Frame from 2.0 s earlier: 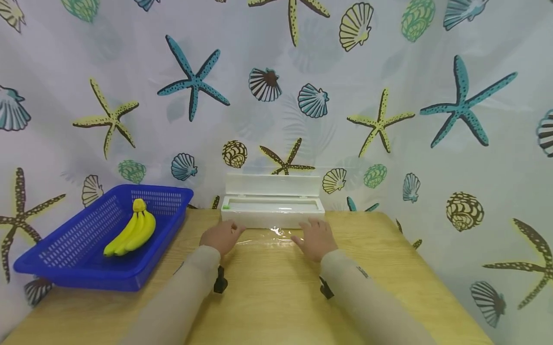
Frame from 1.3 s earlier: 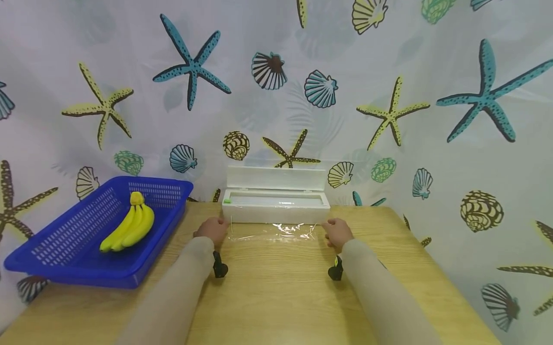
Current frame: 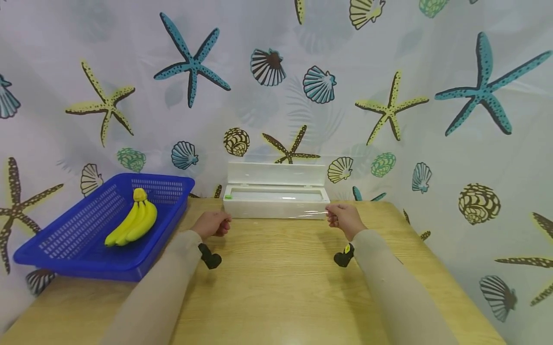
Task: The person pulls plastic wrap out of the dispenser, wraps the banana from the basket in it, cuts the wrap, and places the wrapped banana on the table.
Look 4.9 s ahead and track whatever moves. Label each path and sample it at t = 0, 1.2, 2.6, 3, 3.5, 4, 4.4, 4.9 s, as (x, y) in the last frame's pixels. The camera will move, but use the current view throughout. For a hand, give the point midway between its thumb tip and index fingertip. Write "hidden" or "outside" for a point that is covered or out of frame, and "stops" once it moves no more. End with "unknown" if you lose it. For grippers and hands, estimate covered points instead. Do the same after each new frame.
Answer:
sheet of clear plastic wrap: (276, 206) (279, 198) (280, 200) (280, 200) (281, 200) (282, 201) (282, 202) (282, 220)
left hand: (235, 215) (233, 193) (226, 198) (225, 198) (223, 199) (221, 201) (220, 204) (218, 230)
right hand: (326, 206) (334, 196) (341, 198) (346, 199) (350, 199) (354, 201) (356, 203) (356, 228)

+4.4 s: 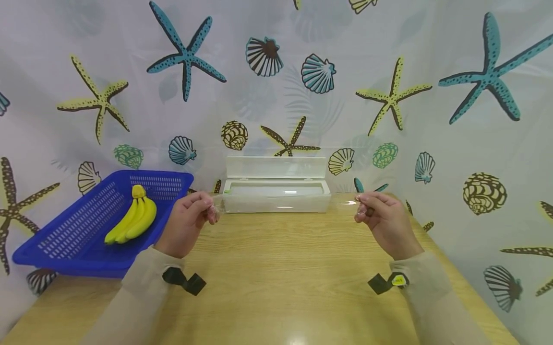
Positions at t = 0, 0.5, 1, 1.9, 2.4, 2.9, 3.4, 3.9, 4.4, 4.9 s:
bunch of yellow bananas: (136, 218) (136, 218) (136, 218) (136, 218) (136, 218) (136, 218) (136, 218) (136, 218) (142, 213) (145, 211)
sheet of clear plastic wrap: (282, 197) (282, 216) (282, 237) (280, 256) (279, 254) stops
left hand: (218, 201) (216, 227) (219, 257) (221, 291) (221, 298) (220, 253) (179, 189) (142, 202) (150, 226) (149, 221)
right hand: (357, 197) (357, 222) (350, 249) (345, 283) (347, 288) (328, 248) (315, 226) stops

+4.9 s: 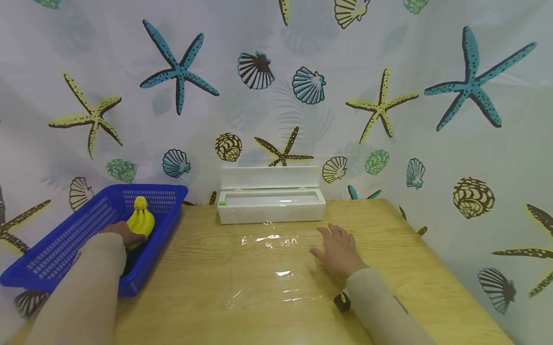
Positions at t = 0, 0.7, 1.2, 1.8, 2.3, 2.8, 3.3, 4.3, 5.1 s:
bunch of yellow bananas: (138, 224) (142, 203) (148, 187) (188, 176) (238, 194) (268, 216) (288, 245) (289, 254) (280, 254)
left hand: (143, 234) (151, 210) (159, 194) (192, 179) (239, 196) (267, 218) (283, 243) (287, 258) (273, 297)
right hand: (314, 234) (317, 235) (326, 238) (336, 240) (338, 242) (338, 245) (339, 245) (304, 264) (298, 300)

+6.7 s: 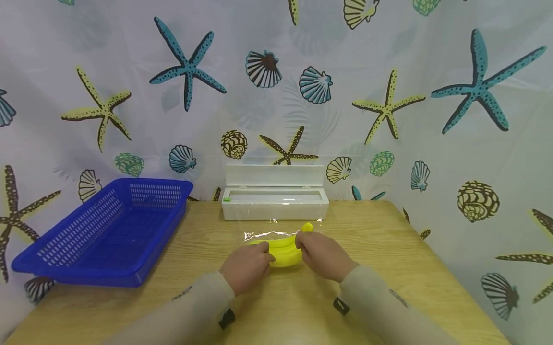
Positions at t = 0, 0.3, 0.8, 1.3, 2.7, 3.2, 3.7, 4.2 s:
bunch of yellow bananas: (283, 251) (282, 251) (280, 251) (277, 248) (275, 234) (274, 231) stops
sheet of clear plastic wrap: (278, 239) (278, 239) (277, 238) (276, 236) (272, 227) stops
left hand: (273, 260) (268, 255) (265, 251) (262, 245) (261, 221) (256, 216) (256, 213) (255, 211)
right hand: (301, 247) (300, 243) (299, 247) (296, 249) (291, 225) (288, 216) stops

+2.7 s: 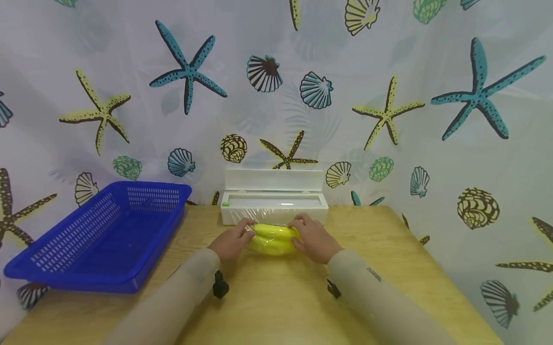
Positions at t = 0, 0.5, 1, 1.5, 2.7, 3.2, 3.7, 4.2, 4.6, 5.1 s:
left hand: (260, 225) (255, 220) (255, 217) (254, 215) (236, 213) (230, 203) (228, 205) (235, 205) (241, 205) (246, 205)
right hand: (291, 230) (288, 221) (289, 217) (289, 218) (322, 210) stops

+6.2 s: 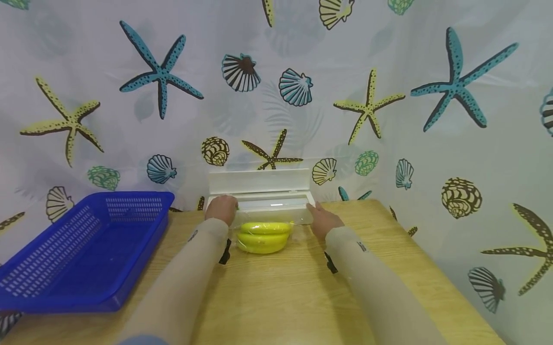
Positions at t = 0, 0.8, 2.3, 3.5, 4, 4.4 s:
bunch of yellow bananas: (264, 238) (264, 238) (264, 238) (264, 238) (264, 238) (279, 231)
sheet of clear plastic wrap: (264, 232) (264, 232) (264, 232) (264, 232) (264, 232) (283, 228)
left hand: (240, 205) (260, 207) (292, 204) (308, 207) (313, 207) (291, 216)
right hand: (310, 211) (311, 212) (314, 216) (342, 237) stops

